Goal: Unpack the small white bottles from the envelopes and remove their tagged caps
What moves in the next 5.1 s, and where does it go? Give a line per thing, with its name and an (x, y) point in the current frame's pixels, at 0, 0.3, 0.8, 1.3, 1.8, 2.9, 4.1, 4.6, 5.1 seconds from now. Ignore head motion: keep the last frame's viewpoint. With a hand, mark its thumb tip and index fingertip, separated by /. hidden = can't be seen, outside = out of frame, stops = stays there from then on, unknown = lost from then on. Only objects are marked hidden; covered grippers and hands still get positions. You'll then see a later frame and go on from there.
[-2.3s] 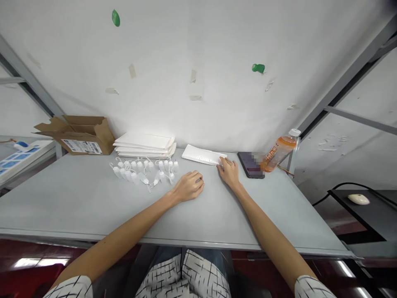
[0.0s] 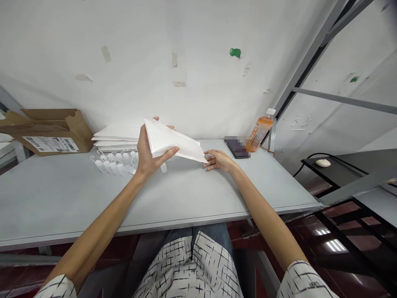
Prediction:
white padded envelope: (174, 142) (173, 142) (169, 140) (168, 140) (166, 138) (161, 136) (128, 117) (133, 129) (133, 132)
small white bottle: hidden hidden hidden hidden hidden (209, 149) (206, 156) stops
small white bottle: hidden hidden hidden hidden hidden (204, 146) (200, 156) stops
left hand: (180, 150)/(161, 120) (173, 145)/(157, 119) (167, 141)/(151, 117) (168, 141)/(157, 121) (165, 140)/(153, 122) (160, 137)/(147, 119) (116, 106)/(107, 110) (131, 120)/(121, 116) (137, 126)/(132, 125)
right hand: (206, 151)/(205, 154) (204, 153)/(203, 154) (205, 153)/(208, 154) (202, 154)/(205, 156) (205, 153)/(205, 155) (215, 145)/(215, 146) (208, 152)/(209, 153) stops

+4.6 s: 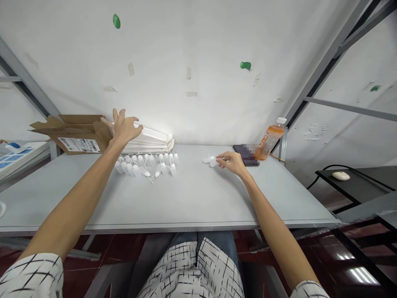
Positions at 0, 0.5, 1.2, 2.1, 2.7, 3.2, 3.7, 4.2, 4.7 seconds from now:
white padded envelope: (148, 134) (148, 136) (139, 137) stops
small white bottle: (212, 162) (212, 163) (195, 170) (195, 170) (196, 171) (187, 169) (186, 168) (183, 168) (183, 165)
small white bottle: (207, 161) (206, 161) (191, 171) (191, 170) (179, 165) (182, 169) (181, 170) (178, 169) (178, 168)
left hand: (147, 126)/(139, 122) (151, 131)/(147, 130) (199, 174)/(201, 171) (192, 173)/(194, 167) (182, 157)/(181, 160) (182, 164)/(179, 167) (184, 162)/(182, 163) (181, 160)/(179, 159) (184, 165)/(175, 176)
right hand: (216, 160)/(216, 160) (215, 160)/(215, 160) (198, 169)/(195, 170) (196, 168)/(196, 165) (196, 169)/(195, 168) (187, 170)/(187, 165) (186, 170)/(186, 165) (184, 172)/(182, 165) (184, 174)/(181, 161)

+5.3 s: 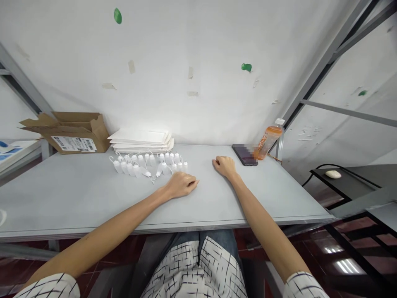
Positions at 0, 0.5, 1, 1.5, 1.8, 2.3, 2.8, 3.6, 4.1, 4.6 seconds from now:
small white bottle: (185, 167) (185, 167) (185, 167) (185, 167) (185, 167) (198, 165) (211, 166) (206, 166) (206, 163) (205, 163)
left hand: (197, 180)/(187, 188) (197, 181)/(187, 188) (196, 180)/(186, 188) (189, 167)/(179, 179) (166, 149)/(160, 164) (185, 157)/(185, 162) (210, 170)/(205, 170) (205, 166)/(202, 165) stops
right hand: (214, 160)/(216, 165) (216, 160)/(218, 164) (216, 160)/(218, 165) (201, 160)/(200, 162) (186, 161)/(185, 161) (203, 157)/(204, 158) (216, 159)/(216, 161) (206, 162)/(209, 164) (207, 158)/(208, 161) (207, 156)/(207, 161)

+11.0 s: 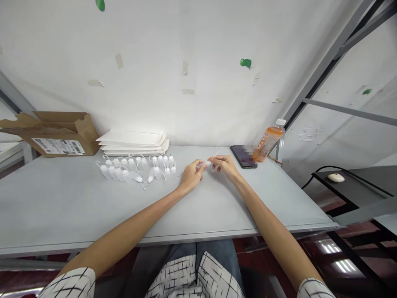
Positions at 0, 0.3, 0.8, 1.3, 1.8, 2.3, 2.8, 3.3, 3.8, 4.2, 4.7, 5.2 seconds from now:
small white bottle: (205, 165) (205, 164) (206, 162) (205, 162) (205, 163) (205, 163) (206, 161) (207, 162) (206, 162) (207, 162) (205, 159) (195, 152)
small white cap: hidden hidden (211, 158) (209, 158) (208, 161) (209, 160) (219, 164) stops
left hand: (206, 165)/(206, 165) (207, 163)/(207, 165) (208, 160)/(207, 166) (206, 160)/(207, 164) (208, 162)/(209, 164) (207, 160)/(205, 170) (207, 161)/(206, 163) (207, 164)/(207, 163) (207, 163)/(206, 163) (209, 165)/(208, 164) (207, 162)/(206, 159) (175, 131)/(178, 128)
right hand: (210, 160)/(208, 162) (211, 158)/(210, 161) (211, 155)/(212, 159) (209, 153)/(208, 158) (209, 159)/(208, 162) (211, 159)/(209, 161) (225, 165)/(228, 167) (227, 170)/(226, 170) (232, 170)/(232, 166) (231, 161)/(230, 163) (208, 158)/(206, 158) (194, 149)/(196, 150)

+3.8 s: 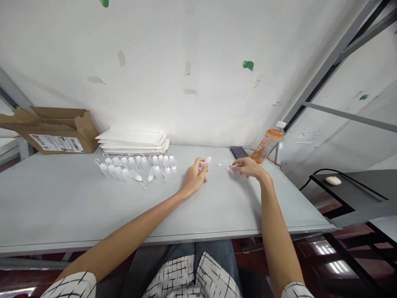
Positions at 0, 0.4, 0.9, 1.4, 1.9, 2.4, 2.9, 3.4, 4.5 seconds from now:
small white bottle: (207, 162) (208, 163) (206, 160) (196, 152) (179, 153) (173, 153) stops
small white bottle: (174, 171) (174, 171) (174, 171) (174, 171) (174, 171) (174, 171) (174, 171) (173, 171) (192, 174)
left hand: (208, 164)/(207, 163) (209, 165)/(209, 164) (208, 162)/(206, 159) (177, 130)/(180, 127) (146, 135)/(150, 136) (145, 137)/(149, 138) (153, 142)/(158, 144) (161, 155)/(167, 154) (195, 174)/(196, 171)
right hand: (232, 171)/(232, 167) (232, 162)/(230, 163) (210, 159)/(206, 158) (195, 149)/(196, 150) (179, 155)/(177, 150) (174, 156)/(172, 147) (186, 157)/(185, 150) (173, 174)/(173, 169) (199, 164)/(199, 172)

